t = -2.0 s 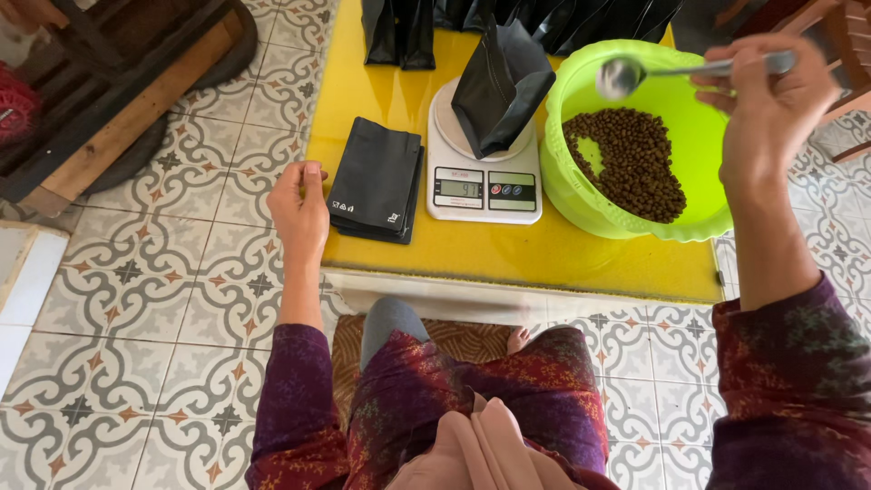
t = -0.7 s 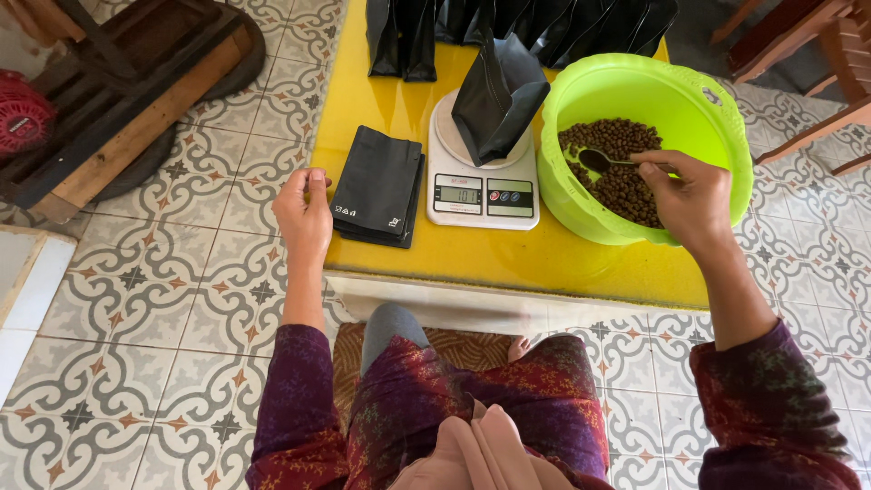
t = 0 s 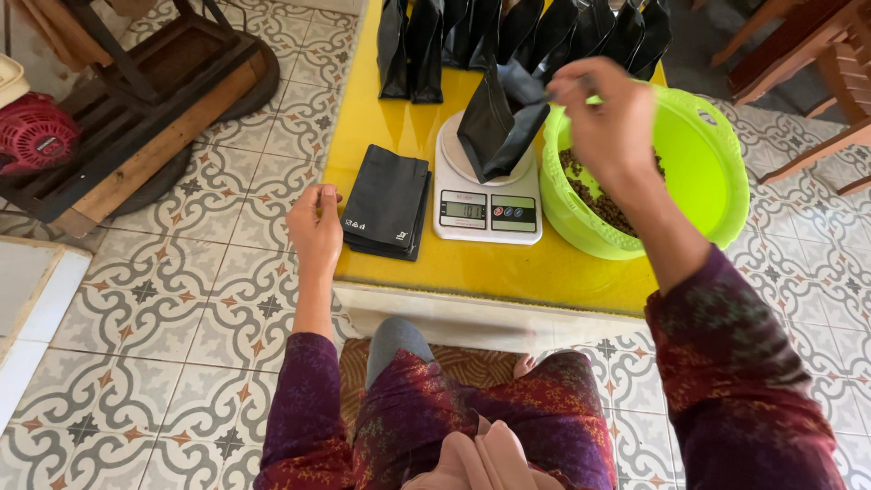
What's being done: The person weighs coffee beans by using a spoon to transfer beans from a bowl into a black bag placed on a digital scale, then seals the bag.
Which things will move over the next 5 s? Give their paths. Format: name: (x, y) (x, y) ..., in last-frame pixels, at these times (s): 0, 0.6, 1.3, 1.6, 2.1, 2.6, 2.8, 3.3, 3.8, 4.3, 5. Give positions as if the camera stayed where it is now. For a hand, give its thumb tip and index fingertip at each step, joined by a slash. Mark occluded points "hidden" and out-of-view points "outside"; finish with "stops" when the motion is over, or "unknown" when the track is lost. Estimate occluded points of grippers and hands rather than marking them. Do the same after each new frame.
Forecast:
metal spoon: (550, 94) (580, 76) (609, 74) (646, 87) (700, 125) (628, 79) (610, 83) (654, 125) (673, 113) (607, 98) (649, 160)
right hand: (562, 80)/(556, 79) (620, 46)/(608, 42) (668, 57)/(662, 48) (724, 81)/(718, 70) (784, 129)/(784, 117) (689, 68)/(690, 58) (665, 71)/(662, 66) (715, 132)/(717, 118) (733, 112)/(732, 101) (660, 97)/(660, 90) (692, 155)/(692, 146)

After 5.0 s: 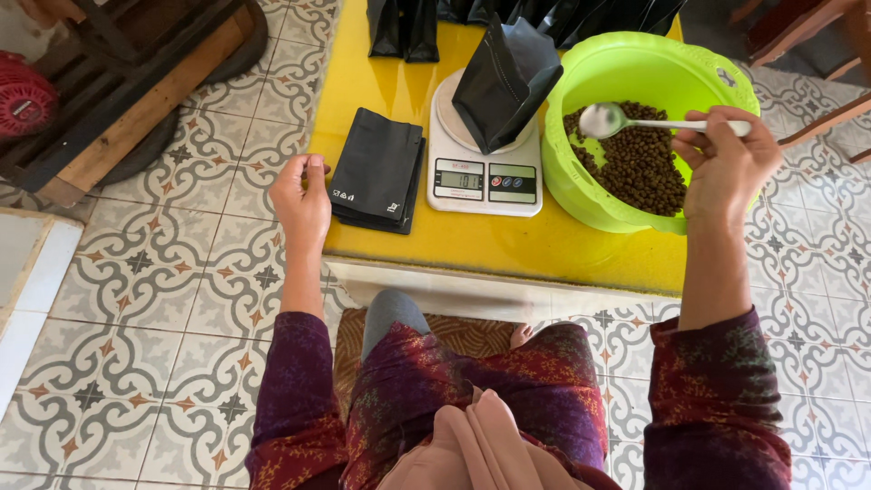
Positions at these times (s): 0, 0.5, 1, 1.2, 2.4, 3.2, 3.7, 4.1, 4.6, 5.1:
metal spoon: (661, 124) (689, 76) (562, 55) (584, 50) (624, 48) stops
right hand: (709, 118)/(710, 108) (758, 82)/(757, 79) (578, 32)/(567, 27) (617, 29)/(610, 19) (687, 43)/(686, 35) (683, 45)/(684, 37) (680, 48)/(679, 41) (682, 51)/(681, 43) (689, 53)/(692, 45) (687, 49)/(690, 42)

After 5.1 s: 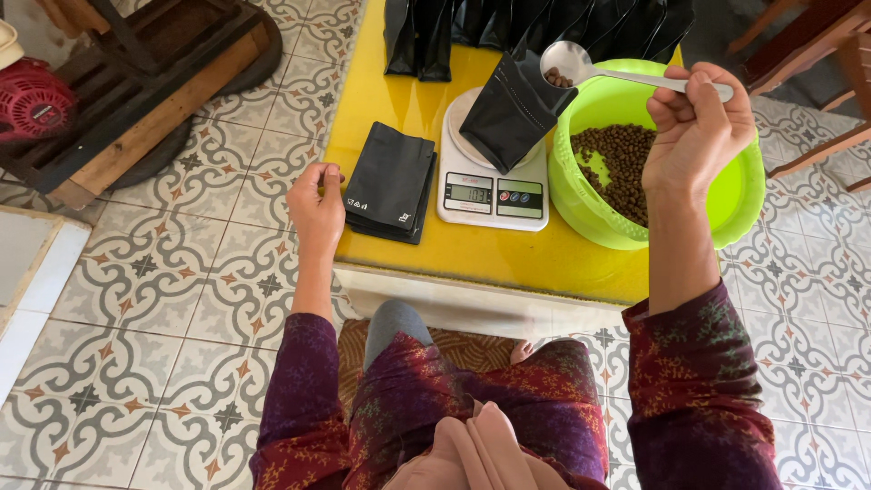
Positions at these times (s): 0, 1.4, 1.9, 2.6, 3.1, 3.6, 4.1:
metal spoon: (633, 78) (639, 77) (633, 79) (632, 79) (627, 86) (628, 87) (698, 102)
right hand: (694, 76)/(697, 69) (701, 76)/(704, 69) (693, 77)/(695, 74) (690, 77)/(691, 71) (682, 87)/(684, 82) (684, 88)/(685, 83) (753, 105)/(757, 100)

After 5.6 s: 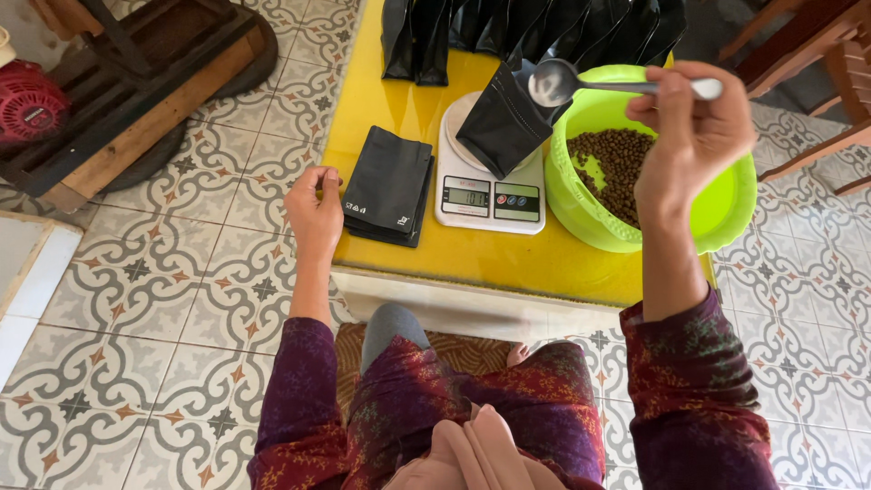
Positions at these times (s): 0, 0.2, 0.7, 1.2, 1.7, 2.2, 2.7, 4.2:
metal spoon: (619, 86) (580, 92) (602, 84) (629, 83) (686, 113) (681, 129) (687, 124) (697, 109)
right hand: (674, 72)/(669, 70) (599, 74)/(597, 68) (648, 70)/(643, 62) (689, 76)/(687, 71) (738, 118)/(746, 111) (733, 130)/(738, 129) (735, 122)/(739, 121) (747, 96)/(746, 96)

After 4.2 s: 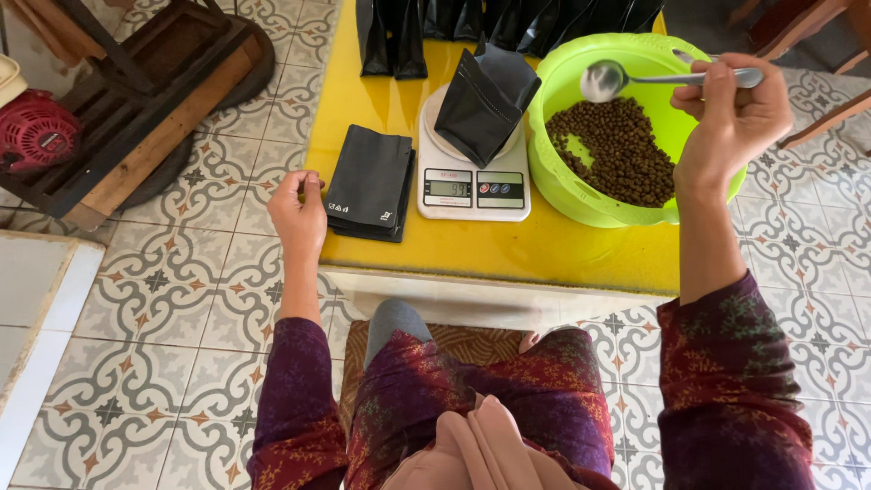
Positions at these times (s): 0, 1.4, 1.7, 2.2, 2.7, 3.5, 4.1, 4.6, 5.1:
metal spoon: (667, 79) (564, 51) (576, 46) (587, 44) (598, 42) (643, 62) (645, 96) (653, 77) (541, 62)
right hand: (717, 61)/(715, 61) (609, 28)/(601, 22) (637, 30)/(629, 26) (646, 31)/(642, 26) (661, 33)/(661, 29) (699, 62)/(699, 57) (697, 89)/(698, 95) (695, 64)/(694, 63) (571, 44)/(569, 38)

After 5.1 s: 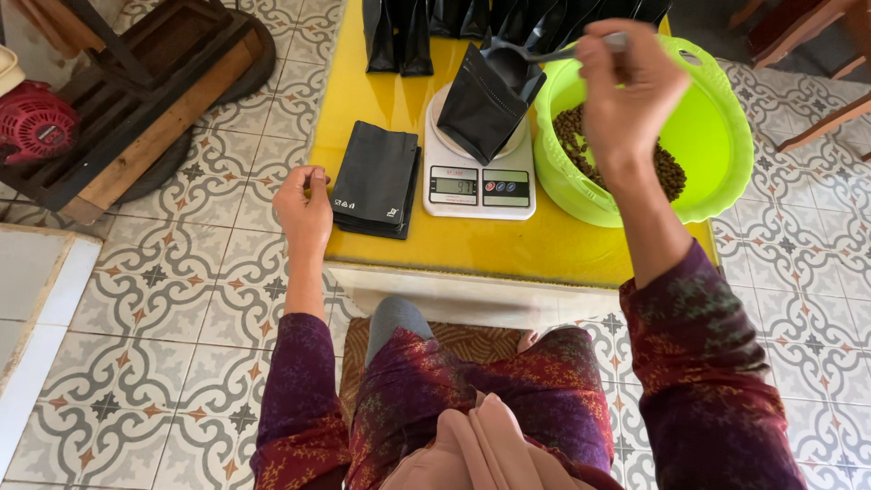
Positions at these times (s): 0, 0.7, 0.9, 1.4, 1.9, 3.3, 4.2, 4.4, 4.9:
metal spoon: (555, 56) (568, 54) (583, 49) (597, 44) (612, 37) (593, 49) (596, 50) (606, 48) (662, 85)
right hand: (586, 38)/(585, 32) (606, 26)/(599, 25) (629, 25)/(624, 20) (654, 24)/(652, 18) (673, 28)/(676, 24) (652, 33)/(652, 33) (657, 37)/(658, 39) (666, 40)/(667, 36) (717, 81)/(724, 76)

